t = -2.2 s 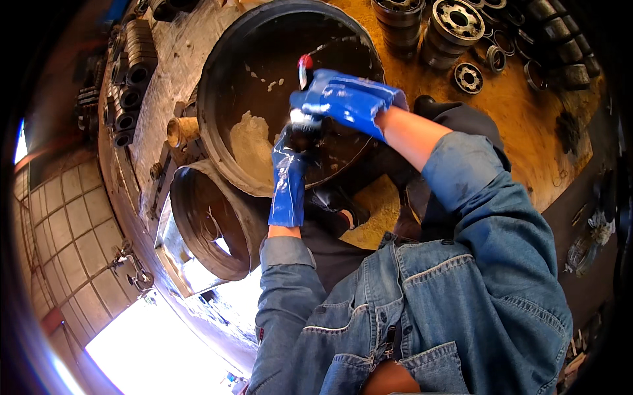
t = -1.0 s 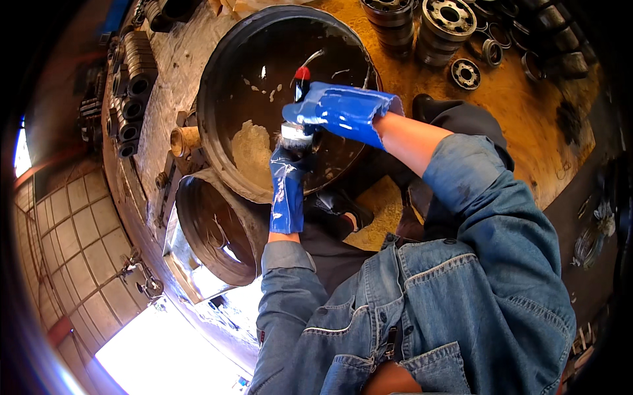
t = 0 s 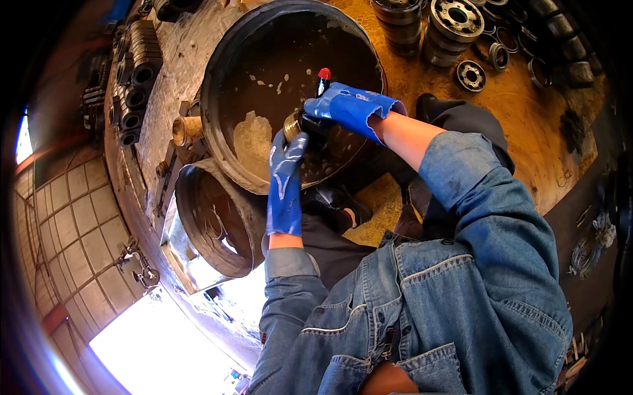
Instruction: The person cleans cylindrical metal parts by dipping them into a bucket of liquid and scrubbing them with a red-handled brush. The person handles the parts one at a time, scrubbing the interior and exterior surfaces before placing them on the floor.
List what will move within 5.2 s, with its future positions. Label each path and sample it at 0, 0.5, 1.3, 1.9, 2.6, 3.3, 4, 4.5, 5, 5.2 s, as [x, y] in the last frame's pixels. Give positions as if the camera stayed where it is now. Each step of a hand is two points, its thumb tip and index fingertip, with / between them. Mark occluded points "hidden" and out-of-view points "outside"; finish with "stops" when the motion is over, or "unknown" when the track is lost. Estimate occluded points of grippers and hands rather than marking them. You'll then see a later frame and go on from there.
red-tipped cleaning brush: [318, 109] [336, 101] [310, 119] [302, 123] [329, 111] [312, 102] [310, 119] [343, 100] [311, 116] [308, 140]
cylindrical metal part with holes: [301, 129] [304, 132] [301, 136] [303, 140] [303, 138] [305, 137] [308, 141] [302, 138] [307, 140] [306, 144]
left hand: [305, 135]/[296, 124] [301, 142]/[301, 130] [296, 146]/[298, 135] [290, 143]/[287, 132] [289, 138]/[284, 129] [278, 135]/[286, 128] [291, 126]/[290, 128] [283, 128]/[292, 128] stops
right hand: [310, 106]/[322, 112] [327, 102]/[333, 97] [301, 119]/[310, 117] [294, 128]/[305, 137] [318, 107]/[328, 106] [297, 102]/[313, 107] [302, 121]/[314, 124] [331, 101]/[335, 108] [305, 128]/[311, 123] [303, 139]/[310, 131]

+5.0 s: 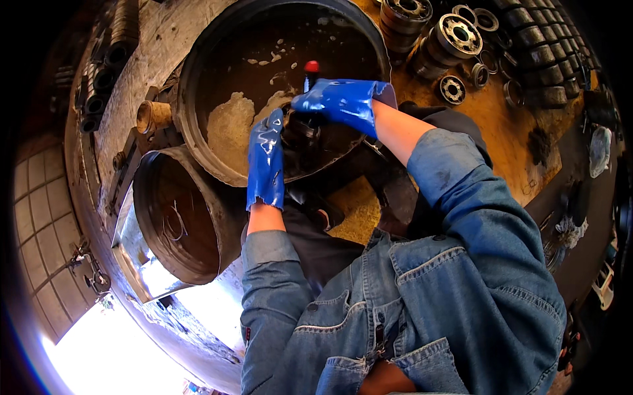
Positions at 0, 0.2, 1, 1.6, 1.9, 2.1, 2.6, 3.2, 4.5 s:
red-tipped cleaning brush: [308, 104] [299, 129] [304, 123] [309, 100] [316, 95] [295, 110] [334, 96] [322, 107] [339, 78]
cylindrical metal part with holes: [299, 128] [297, 132] [298, 126] [296, 126] [294, 125] [295, 127] [294, 126] [295, 125] [308, 111]
left hand: [279, 112]/[286, 112] [278, 113]/[287, 114] [281, 112]/[287, 115] [275, 118]/[280, 112] [274, 122]/[276, 112] [274, 126]/[276, 114] [270, 130]/[269, 116] [274, 127]/[275, 112] [316, 122]/[302, 109]
right hand: [300, 114]/[305, 112] [295, 126]/[302, 120] [302, 123]/[306, 115] [298, 112]/[295, 109] [299, 99]/[304, 94] [288, 116]/[287, 108] [322, 91]/[336, 100] [313, 111]/[322, 108] [324, 70]/[335, 71]

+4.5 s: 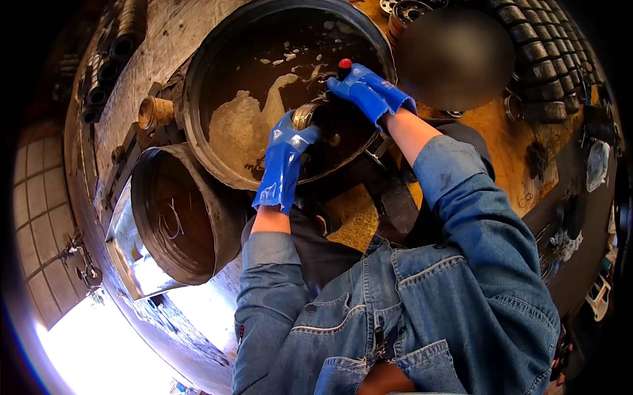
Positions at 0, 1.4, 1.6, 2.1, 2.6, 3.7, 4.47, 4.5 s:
red-tipped cleaning brush: [341, 87] [260, 124] [286, 142] [332, 152] hidden hidden hidden hidden
cylindrical metal part with holes: [310, 118] [278, 132] [267, 132] [263, 128] [263, 124] [310, 61] [347, 55] [345, 55]
left hand: [317, 130]/[304, 117] [248, 123]/[259, 112] [245, 128]/[257, 115] [236, 122]/[252, 106] [235, 117]/[256, 98] [294, 140]/[292, 137] [298, 138]/[295, 130] [295, 139]/[291, 132]
right hand: [327, 79]/[338, 80] [246, 122]/[252, 111] [284, 144]/[277, 141] [333, 159]/[330, 142] [294, 111]/[302, 134] [324, 105]/[305, 85] [351, 92]/[329, 71] [349, 93]/[327, 71]

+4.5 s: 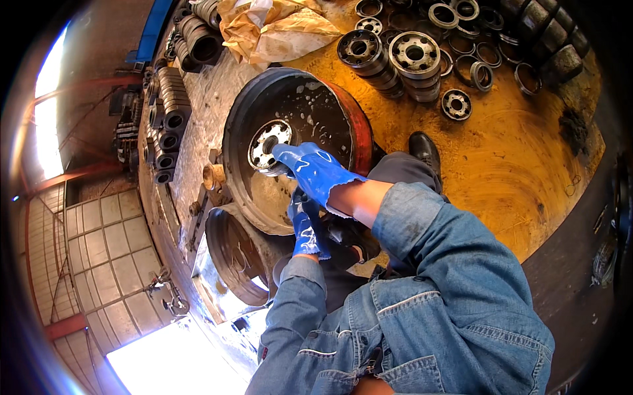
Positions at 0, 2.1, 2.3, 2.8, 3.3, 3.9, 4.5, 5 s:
red-tipped cleaning brush: hidden [340, 190] [340, 190] [340, 190] [321, 184] [298, 177] [331, 185] [330, 195]
cylindrical metal part with holes: [271, 147] [450, 100] stops
left hand: [309, 190]/[308, 184] [314, 198]/[308, 195] [315, 202]/[310, 198] [313, 186]/[310, 180] [334, 187]/[322, 168] [331, 177]/[334, 171] [322, 126]/[317, 98] [290, 143]/[287, 126]
right hand: [291, 168]/[274, 156] [458, 121]/[459, 120] [459, 127]/[463, 125] [335, 128]/[335, 118] [350, 176]/[352, 167] [302, 179]/[309, 169] [339, 193]/[342, 187] [342, 199]/[341, 195]

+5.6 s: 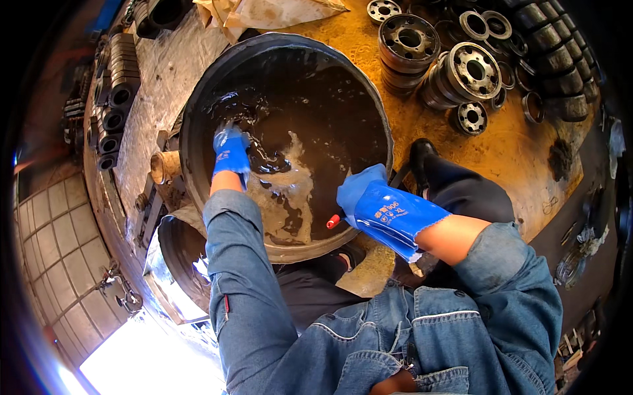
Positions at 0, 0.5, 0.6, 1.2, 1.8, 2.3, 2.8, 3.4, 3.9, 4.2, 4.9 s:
red-tipped cleaning brush: [346, 210] [344, 216] [343, 219] [328, 205] [316, 174] [294, 213] [318, 188] [311, 194] [333, 181] [318, 204] [311, 220]
cylindrical metal part with holes: hidden hidden hidden [234, 168] [289, 213] [290, 214] [292, 229] [292, 228] [297, 201] hidden hidden
left hand: [238, 133]/[235, 126] [235, 146]/[233, 148] [241, 159]/[240, 162] [242, 177]/[233, 161] [291, 213]/[284, 195] [299, 217]/[289, 201] [291, 232]/[290, 214] [286, 229]/[287, 214] [292, 205]/[293, 193] unknown
right hand: [359, 217]/[354, 209] [357, 219]/[353, 215] [357, 220]/[353, 216] [332, 215]/[332, 205] [305, 167]/[312, 157] [283, 208]/[291, 203] [303, 177]/[317, 176] [300, 183]/[314, 178] [320, 177]/[332, 169] [301, 191]/[307, 198] [301, 209]/[297, 197]

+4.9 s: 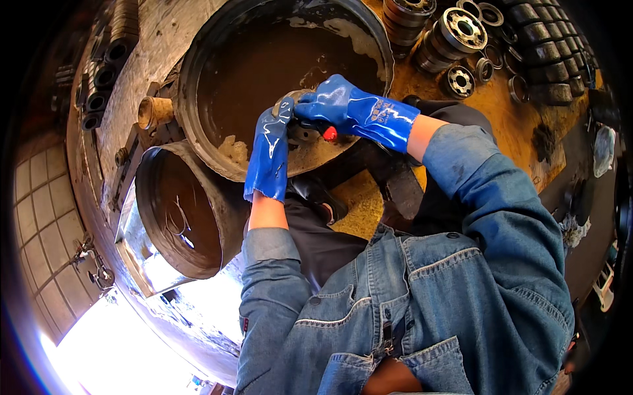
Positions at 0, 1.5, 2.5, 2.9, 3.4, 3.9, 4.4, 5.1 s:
red-tipped cleaning brush: [315, 123] [304, 117] [310, 107] [344, 81] [313, 95] [344, 97] [317, 96] [327, 90]
right hand: [304, 119]/[301, 111] [307, 117]/[307, 110] [300, 107]/[309, 114] [332, 84]/[341, 94] [301, 104]/[310, 112] [329, 98]/[338, 95] [313, 97]/[318, 103] [322, 95]/[322, 108]

